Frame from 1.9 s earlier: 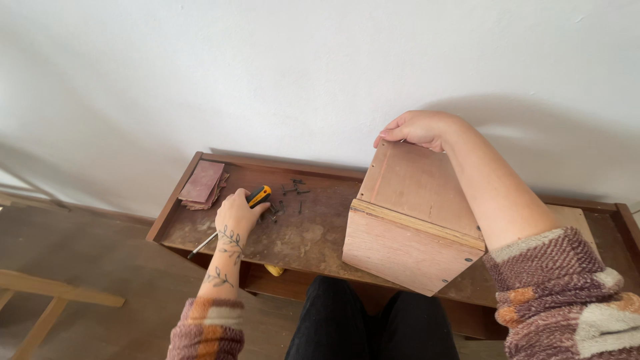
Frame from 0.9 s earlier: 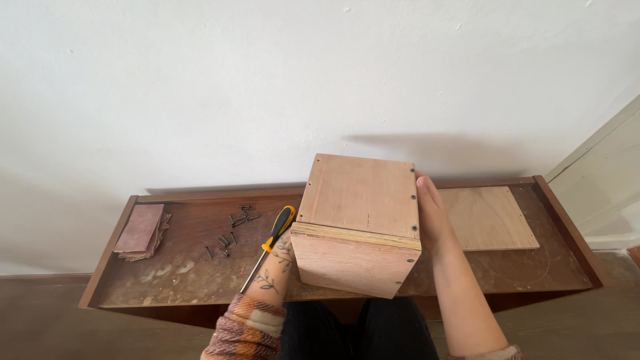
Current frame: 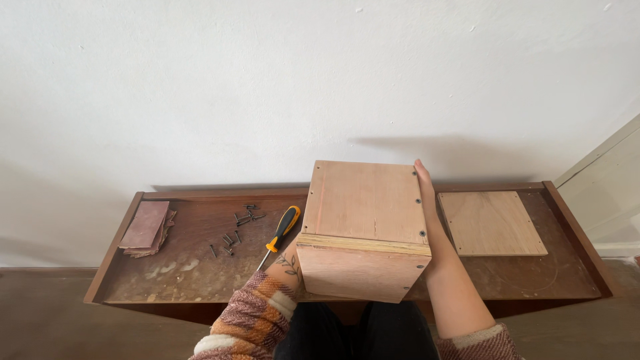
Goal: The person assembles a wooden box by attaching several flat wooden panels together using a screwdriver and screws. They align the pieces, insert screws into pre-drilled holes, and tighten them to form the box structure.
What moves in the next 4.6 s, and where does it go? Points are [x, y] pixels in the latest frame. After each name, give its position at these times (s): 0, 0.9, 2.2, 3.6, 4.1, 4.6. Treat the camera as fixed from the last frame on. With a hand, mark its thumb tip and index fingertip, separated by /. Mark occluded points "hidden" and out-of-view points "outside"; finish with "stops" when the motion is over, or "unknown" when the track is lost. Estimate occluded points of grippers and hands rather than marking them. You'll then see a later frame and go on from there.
partly assembled wooden box: [364, 230] [393, 228] [384, 228] [375, 229] stops
plain thick plywood panel: hidden [324, 237] [279, 213] outside [567, 296] [546, 266]
dark screw: [422, 233] [455, 230] [441, 228] [440, 233] stops
left hand: [344, 231]/[349, 205] [331, 235]/[312, 216] [253, 196]/[236, 177] [508, 336]/[488, 287] [491, 303]/[477, 269] outside/[421, 341]
right hand: [425, 156]/[424, 163] [445, 150]/[446, 158] [457, 201]/[446, 195] unknown

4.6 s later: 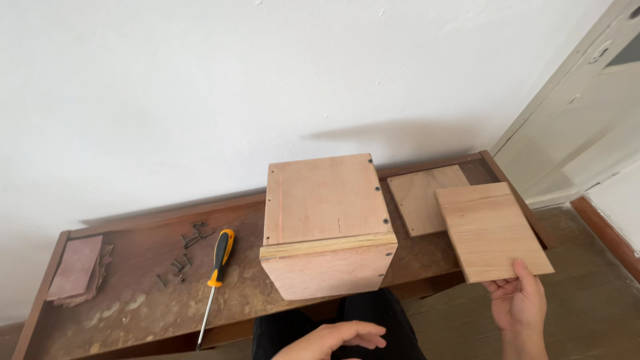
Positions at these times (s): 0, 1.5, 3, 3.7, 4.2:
plain thick plywood panel: [492, 231] [509, 213] [556, 259] [526, 215] [525, 215]
plywood panel with drilled holes: [422, 198] [422, 198] [440, 203] [430, 213] [424, 209]
left hand: outside/[385, 331] [429, 225]/[407, 215] [408, 232]/[404, 216] [399, 232]/[394, 217] [429, 248]/[397, 216]
right hand: [517, 260]/[512, 249] [533, 244]/[521, 233] [586, 290]/[587, 284] [549, 234]/[540, 240] [552, 235]/[547, 257]

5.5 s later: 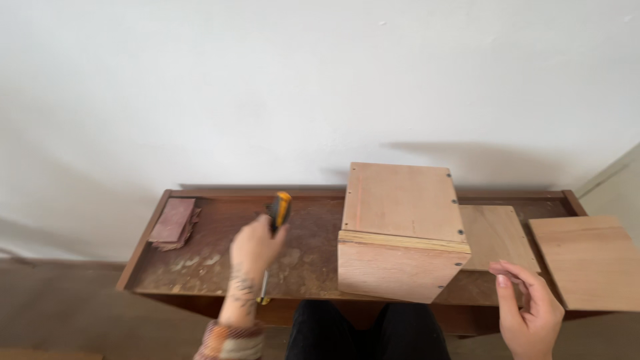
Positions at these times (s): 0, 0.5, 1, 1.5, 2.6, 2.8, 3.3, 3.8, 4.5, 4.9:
yellow and black screwdriver: [274, 228] [397, 139] [477, 152] [506, 173] [294, 289] [293, 299] [288, 293] outside outside outside
partly assembled wooden box: [400, 232] [378, 242] [385, 249] [383, 246] [394, 263] [383, 259] [359, 247] stops
dark screw: [460, 232] [460, 232] [460, 232] [460, 232] [431, 316] hidden hidden hidden hidden hidden
left hand: [286, 227]/[274, 230] [408, 123]/[350, 51] [474, 148]/[466, 74] [524, 123]/[498, 87] [332, 300]/[313, 299] [316, 300]/[306, 296] [312, 294]/[298, 289] outside outside outside
right hand: [503, 276]/[501, 265] [408, 273]/[435, 221] [411, 272]/[436, 224] [457, 246]/[447, 216] [426, 241]/[408, 214] [410, 250]/[409, 195] [395, 249]/[404, 174] [433, 303]/[427, 289] [430, 317]/[423, 306] [421, 310]/[412, 301]

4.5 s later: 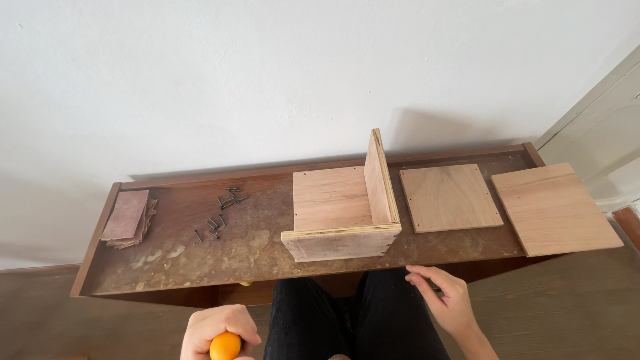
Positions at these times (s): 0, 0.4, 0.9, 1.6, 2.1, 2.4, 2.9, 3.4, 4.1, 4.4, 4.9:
yellow and black screwdriver: [226, 346] [227, 334] [363, 315] [409, 324] [400, 317] [399, 317] [401, 319] [436, 326] [499, 281] [480, 270] [484, 205]
partly assembled wooden box: [343, 210] [343, 210] [343, 210] [343, 210] [347, 211] [348, 210] [349, 211] [348, 214] [324, 178] [348, 191] [355, 189]
dark screw: hidden hidden hidden hidden hidden hidden hidden hidden [368, 224] [325, 232] [320, 210]
left hand: [253, 355]/[255, 350] [253, 340]/[257, 330] outside [339, 255]/[341, 243] [331, 251]/[332, 231] [332, 253]/[333, 232] [334, 254]/[334, 233] [330, 248]/[299, 212] [287, 145]/[294, 155] [355, 130]/[360, 137] [360, 109]/[364, 107]
right hand: [414, 280]/[408, 270] [404, 273]/[396, 264] [385, 303]/[364, 322] [408, 330]/[394, 314] [398, 319]/[386, 306] [396, 319]/[384, 307] [392, 322]/[388, 307] [418, 331]/[415, 318] [484, 285]/[480, 266] [467, 275]/[465, 251] [504, 204]/[483, 194]

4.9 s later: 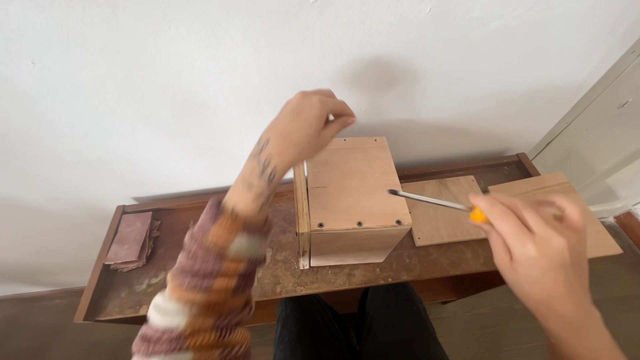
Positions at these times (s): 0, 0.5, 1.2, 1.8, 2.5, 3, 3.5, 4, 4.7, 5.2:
yellow and black screwdriver: [476, 213] [339, 117] [295, 155] [296, 147] [308, 147] [317, 151] [313, 152] [308, 152] [301, 150] [289, 158]
left hand: [354, 126]/[357, 124] [347, 148]/[337, 141] [312, 146]/[256, 86] [305, 131]/[269, 69] [309, 140]/[298, 68] [332, 132]/[316, 81] [333, 117]/[304, 95] [313, 131]/[331, 106] [292, 122]/[330, 104] [300, 60]/[258, 94]
right hand: [495, 211]/[475, 203] [438, 178]/[478, 165] [389, 203]/[374, 193] stops

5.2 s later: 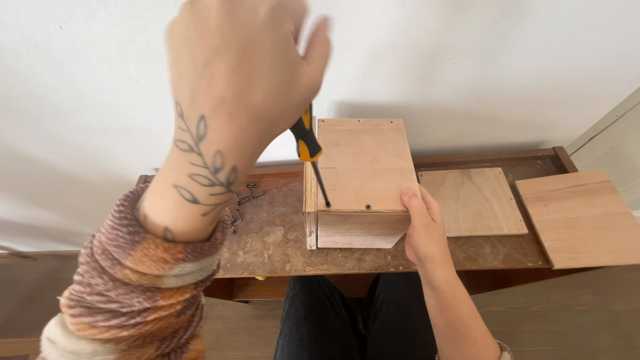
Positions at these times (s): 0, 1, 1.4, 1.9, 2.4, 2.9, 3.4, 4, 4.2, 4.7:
yellow and black screwdriver: [305, 135] [328, 126] [326, 127] [330, 128] [326, 127] [331, 128] [328, 130] [332, 124] [327, 124] [335, 122]
left hand: [323, 27]/[276, 63] [338, 91]/[381, 59] [381, 86]/[324, 65] [348, 105]/[351, 71] [342, 102]/[362, 70] [344, 89]/[380, 44] [358, 48]/[315, 55] [368, 69]/[333, 55] [326, 110]/[370, 55] [365, 64]/[337, 38]

